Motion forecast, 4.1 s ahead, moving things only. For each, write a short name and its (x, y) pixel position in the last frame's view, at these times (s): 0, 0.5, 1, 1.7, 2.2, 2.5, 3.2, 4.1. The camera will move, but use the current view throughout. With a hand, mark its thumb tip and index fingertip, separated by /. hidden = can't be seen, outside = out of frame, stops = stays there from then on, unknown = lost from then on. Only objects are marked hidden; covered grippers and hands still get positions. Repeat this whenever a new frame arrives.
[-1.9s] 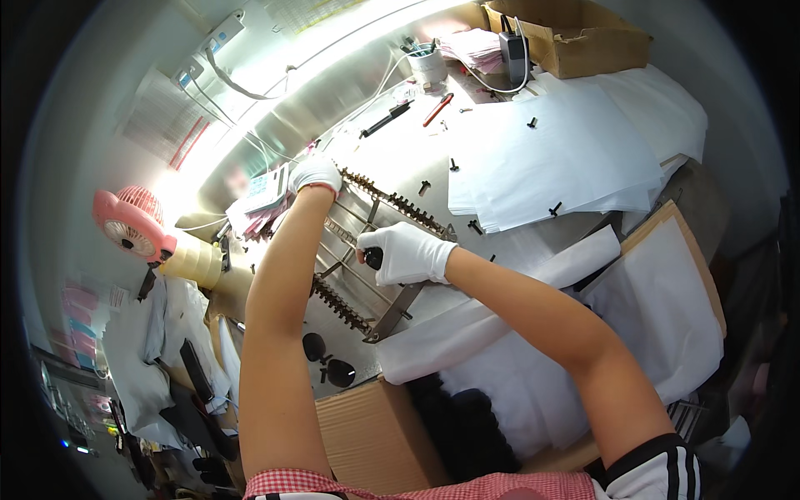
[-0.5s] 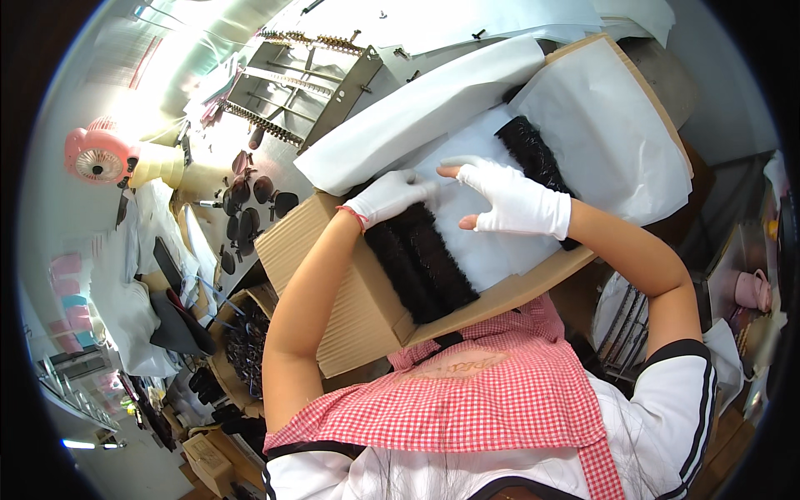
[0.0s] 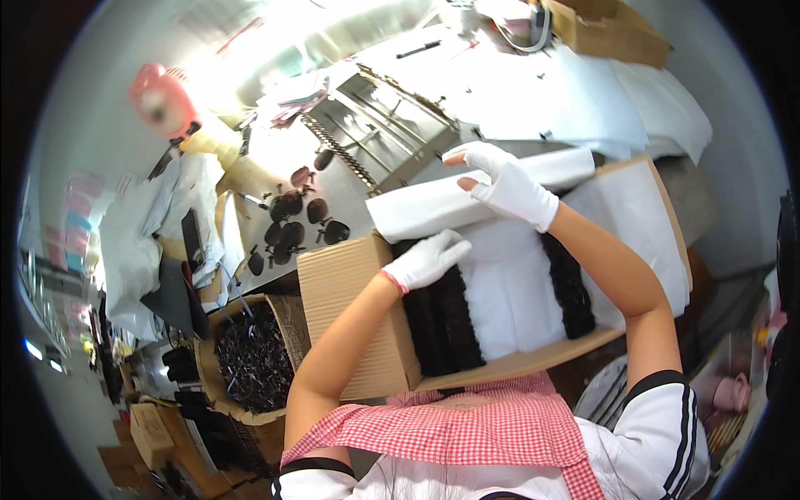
empty metal lens rack: (379, 125) (372, 123) (337, 81) (164, 284) (159, 298) (188, 344) (220, 368) (336, 332)
thin metal rod: hidden hidden hidden hidden hidden (288, 255) (337, 301) hidden
left hand: (468, 246)/(459, 244) (479, 245)/(470, 242) (415, 225)/(393, 211) (213, 283)/(161, 307) (212, 302)/(166, 300) (208, 354)/(171, 325) (226, 386)/(203, 353) (311, 376)/(291, 320)
right hand: (464, 183)/(452, 162) (394, 136)/(385, 124) (416, 62)/(391, 69) (171, 247)/(177, 211) (152, 264)/(150, 256) (292, 183)/(295, 185) (304, 197)/(306, 196) (679, 176)/(694, 189)

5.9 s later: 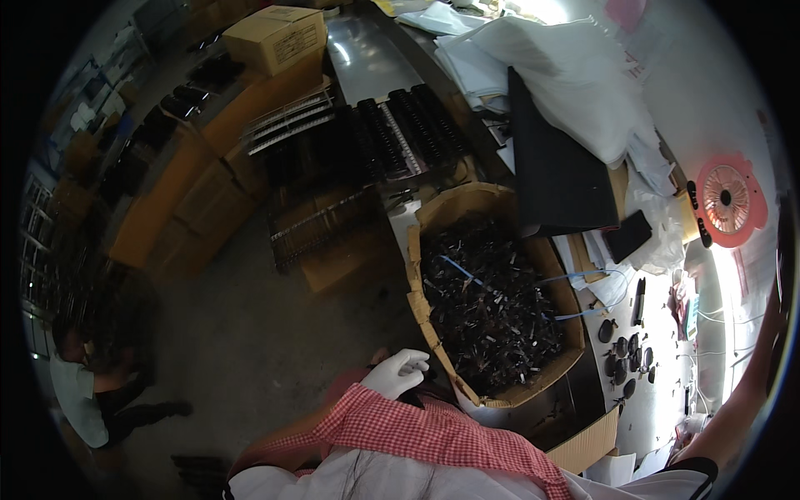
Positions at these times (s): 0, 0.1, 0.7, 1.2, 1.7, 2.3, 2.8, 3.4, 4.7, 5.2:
metal rack of tinted lenses: (406, 131) (406, 131) (406, 131) (406, 131) (406, 151) (419, 123) (614, 389) outside (671, 484) (680, 469)
metal rack of dark lenses: (298, 135) (298, 135) (292, 124) (296, 132) (260, 127) (273, 70) (393, 155) (521, 333) outside outside
left hand: (419, 376)/(425, 359) (418, 373)/(423, 358) (294, 137)/(292, 131) (286, 121)/(281, 123) (240, 109)/(233, 113) (222, 95)/(227, 95) (356, 115)/(348, 118) (499, 319)/(494, 316) unknown

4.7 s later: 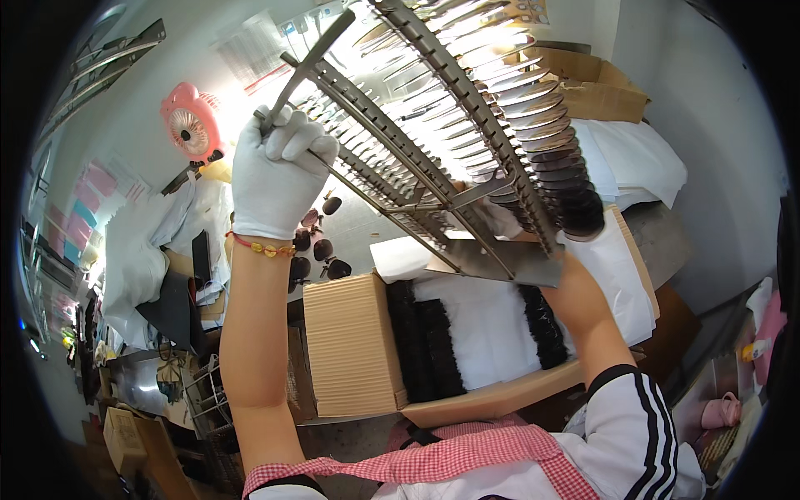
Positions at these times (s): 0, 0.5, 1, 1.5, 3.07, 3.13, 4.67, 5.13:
metal rack of tinted lenses: (438, 150) (413, 142) (388, 129) (404, 169) (394, 167) stops
left hand: (258, 104)/(270, 122) (333, 87)/(344, 96) (374, 159)/(359, 136) (432, 243)/(432, 233) (452, 205)/(448, 206) (451, 208)/(448, 209) (452, 209)/(453, 209) (456, 207)/(458, 206)
right hand: (486, 194)/(479, 191) (543, 131)/(528, 128) (461, 97)/(437, 103) (472, 217)/(468, 203) (464, 156)/(469, 134) (458, 158)/(456, 139) (450, 138)/(434, 123) (456, 133)/(437, 120)

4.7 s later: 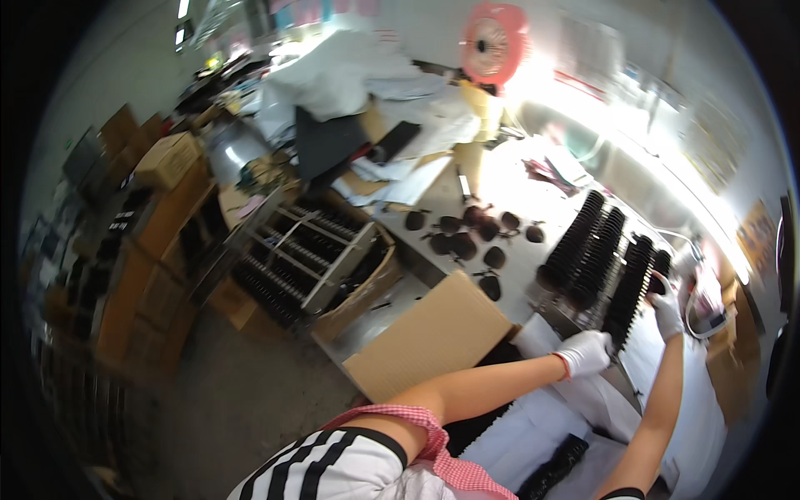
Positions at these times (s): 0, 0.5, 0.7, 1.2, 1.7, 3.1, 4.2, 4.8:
stack of dark lenses: hidden hidden hidden hidden hidden (615, 357) (631, 393) (594, 430)
left hand: (601, 350)/(601, 349) (603, 351)/(604, 350) (627, 320)/(624, 316) (610, 344)/(606, 340) (604, 352)/(601, 349) (617, 365)/(613, 361) (634, 385)/(635, 350) (583, 407)/(580, 403)
right hand: (648, 297)/(650, 271) (653, 296)/(654, 272) (663, 304)/(666, 281) (663, 278)/(675, 269) (657, 287)/(657, 278) (660, 287)/(669, 277) (636, 385)/(638, 357) (586, 437)/(598, 420)

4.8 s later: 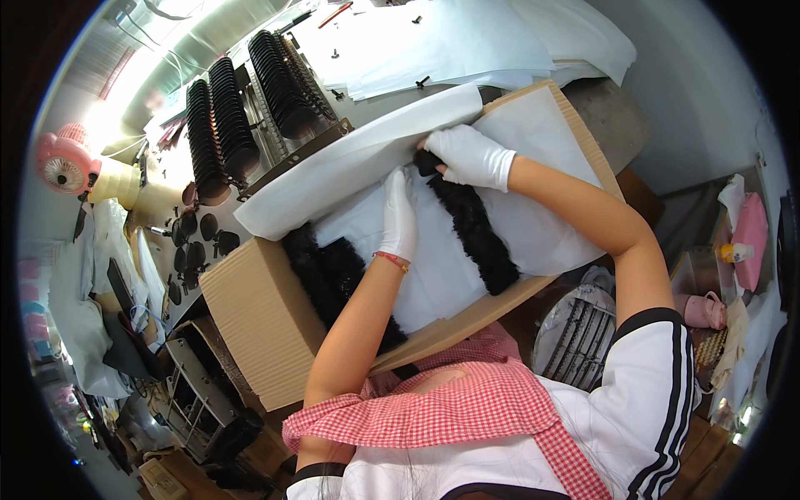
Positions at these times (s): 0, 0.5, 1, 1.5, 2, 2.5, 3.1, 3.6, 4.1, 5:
stack of dark lenses: hidden hidden hidden hidden hidden hidden hidden hidden (261, 192) (267, 170)
left hand: (393, 169)/(400, 163) (414, 176)/(418, 167) (251, 189)/(245, 189) (273, 166)/(269, 163) (267, 169)/(257, 173) (252, 158)/(253, 161) (274, 173)/(270, 152) (282, 182)/(274, 166) (240, 172)/(238, 171) (277, 167)/(276, 161)
right hand: (443, 169)/(427, 149) (437, 186)/(425, 151) (248, 164)/(260, 119) (269, 149)/(246, 128) (258, 125)/(232, 115) (258, 110)/(266, 85) (244, 122)/(229, 106) (224, 126)/(201, 125) (226, 111)/(231, 84) (217, 109)/(202, 104)

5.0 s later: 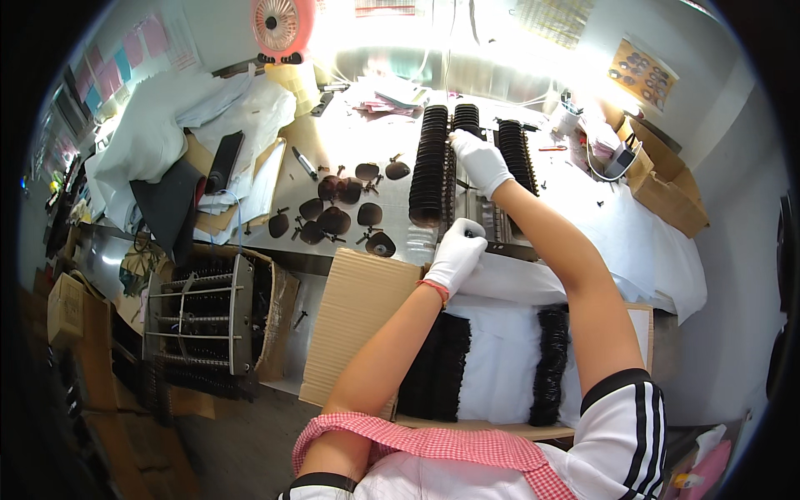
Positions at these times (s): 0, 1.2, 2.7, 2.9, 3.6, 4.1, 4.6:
stack of dark lenses: (471, 234) (481, 235) hidden hidden (526, 393) (510, 384) (510, 378)
white packing paper sheet: (606, 356) (606, 356) (606, 356) (606, 356) (606, 356) (600, 373) (536, 364)
left hand: (483, 240)/(481, 234) (496, 243)/(488, 240) (498, 261)/(492, 244) (485, 256)/(474, 242) (528, 380)/(533, 366) (515, 369)/(518, 356) (517, 380)/(518, 354)

